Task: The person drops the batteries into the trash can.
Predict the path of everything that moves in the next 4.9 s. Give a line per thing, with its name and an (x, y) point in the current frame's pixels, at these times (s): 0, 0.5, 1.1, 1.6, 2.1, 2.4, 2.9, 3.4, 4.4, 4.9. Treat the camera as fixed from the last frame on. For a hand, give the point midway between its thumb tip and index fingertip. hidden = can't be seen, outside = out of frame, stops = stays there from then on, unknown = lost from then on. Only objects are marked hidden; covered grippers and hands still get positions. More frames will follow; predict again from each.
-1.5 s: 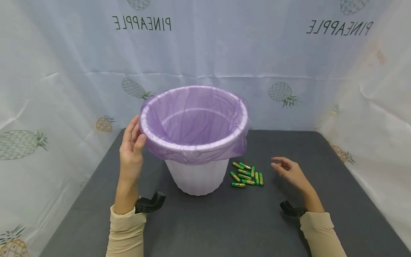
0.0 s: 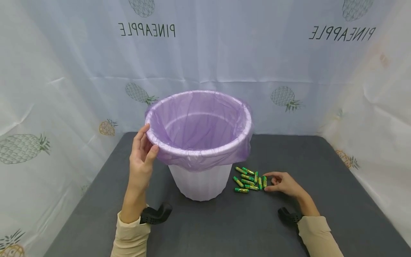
green and gold battery: (265, 182) (265, 170) (264, 155) (266, 140) (266, 128) (259, 123) (246, 120) (241, 120) hidden hidden
right hand: (266, 184) (265, 172) (265, 158) (267, 141) (267, 130) (260, 125) (246, 121) (241, 121) (257, 128) (264, 146)

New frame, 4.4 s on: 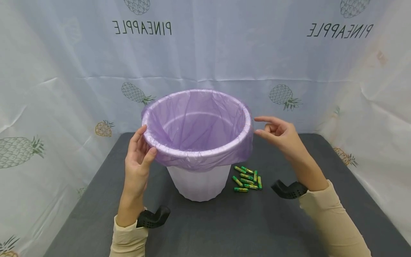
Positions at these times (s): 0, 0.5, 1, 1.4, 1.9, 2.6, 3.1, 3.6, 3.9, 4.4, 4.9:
green and gold battery: (259, 182) (259, 182) (259, 182) (259, 182) (259, 182) (260, 181) (260, 182) (260, 182) (262, 178) (263, 172) (263, 166)
right hand: (256, 127) (263, 145) (264, 160) (262, 169) (263, 180) (261, 183) (261, 184) (262, 184) (264, 181) (264, 173) (264, 167)

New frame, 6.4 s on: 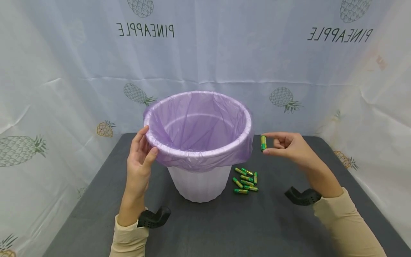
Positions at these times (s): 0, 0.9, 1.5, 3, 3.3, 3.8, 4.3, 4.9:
green and gold battery: (263, 143) (259, 126) (248, 121) hidden hidden hidden hidden hidden
right hand: (265, 145) (261, 128) (249, 122) (253, 124) (259, 130) (261, 144) (260, 155) (258, 165)

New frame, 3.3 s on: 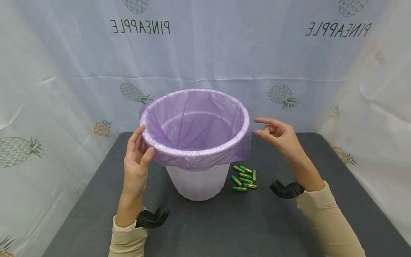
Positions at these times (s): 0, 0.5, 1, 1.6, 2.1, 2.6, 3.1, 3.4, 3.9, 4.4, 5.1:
green and gold battery: (254, 175) (254, 175) (254, 175) (254, 175) (254, 175) (254, 174) (255, 175) (255, 175) (256, 175) (256, 166) (258, 155)
right hand: (257, 128) (259, 142) (259, 153) (257, 163) (256, 172) (255, 176) (255, 177) (255, 177) (256, 177) (258, 169) (260, 156)

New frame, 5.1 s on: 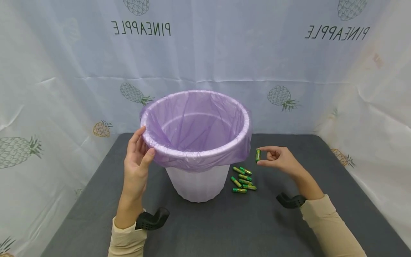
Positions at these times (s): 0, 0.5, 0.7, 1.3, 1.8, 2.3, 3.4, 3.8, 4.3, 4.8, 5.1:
green and gold battery: (258, 156) (261, 146) (263, 142) (263, 131) (260, 123) (249, 120) hidden hidden hidden hidden hidden
right hand: (260, 158) (263, 148) (264, 143) (265, 133) (261, 126) (251, 122) (245, 120) (252, 124) (256, 140) (257, 153) (254, 158)

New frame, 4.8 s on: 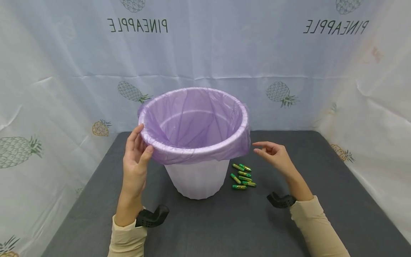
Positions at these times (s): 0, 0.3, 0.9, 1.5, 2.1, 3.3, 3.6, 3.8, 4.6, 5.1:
green and gold battery: (245, 167) (245, 167) (245, 167) (245, 167) (245, 166) (248, 160) (252, 154) (254, 151) (259, 135) (262, 131)
right hand: (255, 150) (253, 155) (251, 164) (250, 169) (250, 170) (253, 162) (255, 156) (256, 153) (265, 138) (269, 133)

